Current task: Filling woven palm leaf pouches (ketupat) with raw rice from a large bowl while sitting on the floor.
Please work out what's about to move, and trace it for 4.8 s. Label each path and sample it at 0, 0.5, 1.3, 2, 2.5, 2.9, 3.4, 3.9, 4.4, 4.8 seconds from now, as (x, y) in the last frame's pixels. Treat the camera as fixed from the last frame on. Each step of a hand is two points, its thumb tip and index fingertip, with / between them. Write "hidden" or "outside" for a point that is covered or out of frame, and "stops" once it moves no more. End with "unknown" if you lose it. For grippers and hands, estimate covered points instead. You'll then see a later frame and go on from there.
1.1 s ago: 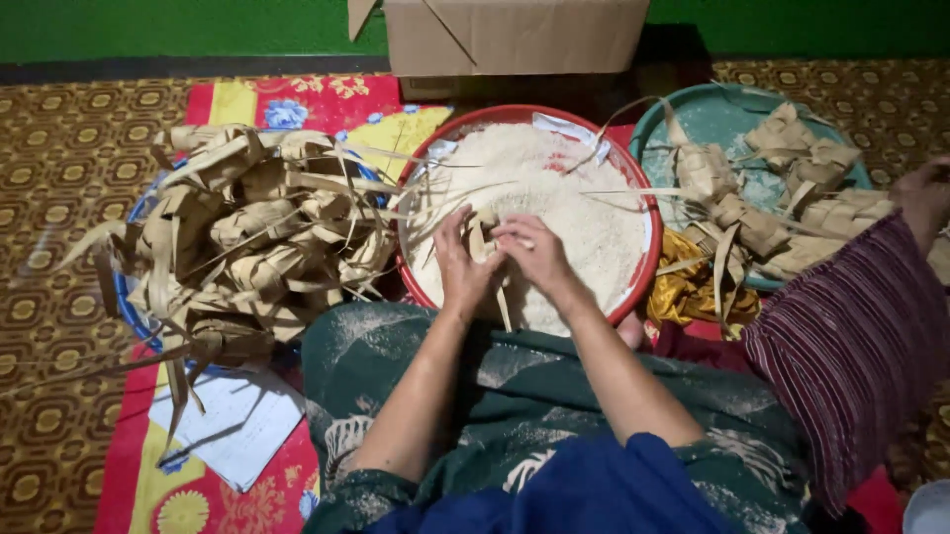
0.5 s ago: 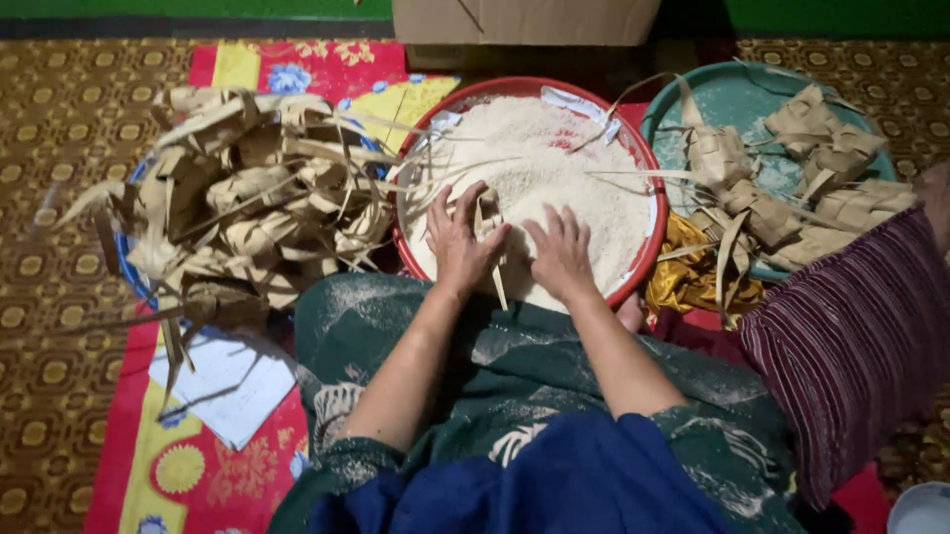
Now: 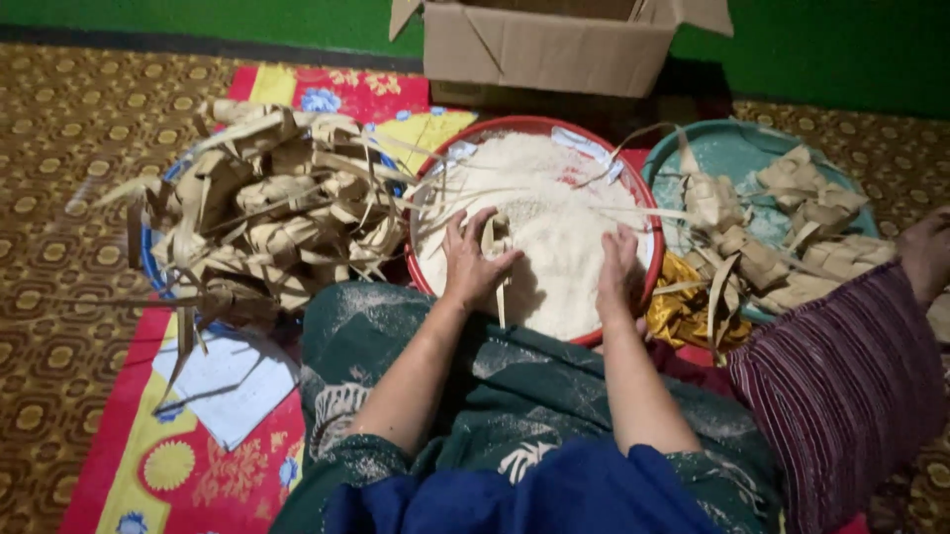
right hand: (609, 235)/(623, 226) (561, 224)/(540, 220) (543, 223)/(548, 227) (563, 169)/(541, 174) (556, 233)/(542, 238) (558, 160)/(540, 166) (518, 226)/(510, 228) (485, 231)/(493, 250) (484, 226)/(495, 248) (600, 200)/(586, 206)

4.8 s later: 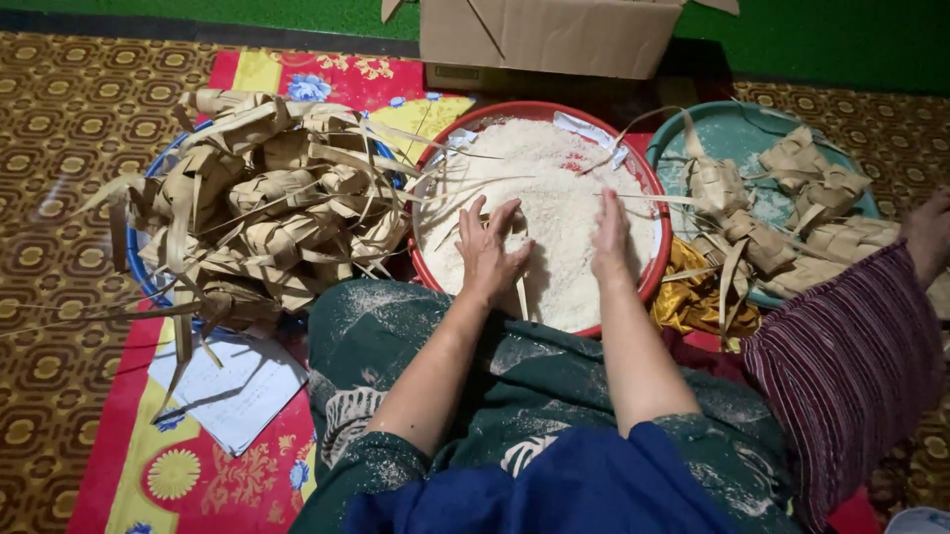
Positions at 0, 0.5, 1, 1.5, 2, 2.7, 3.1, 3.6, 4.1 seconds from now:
woven palm leaf pouch: (511, 234) (511, 233) (512, 233) (511, 233) (513, 245) (508, 245) (498, 243) (502, 242) (579, 190)
left hand: (532, 245)/(518, 204) (529, 245)/(515, 205) (531, 246)/(514, 205) (534, 230)/(511, 205) (514, 214)/(501, 201) (496, 230)/(493, 214) (479, 220)/(484, 214) (476, 219)/(475, 213) (495, 216)/(490, 202)
right hand: (617, 188)/(600, 194) (576, 186)/(562, 186) (563, 184)/(557, 188) (563, 184)/(548, 184) (517, 233)/(524, 220) (499, 241)/(506, 232) (487, 254)/(498, 234) (508, 248)/(514, 233) (611, 180)/(621, 171)

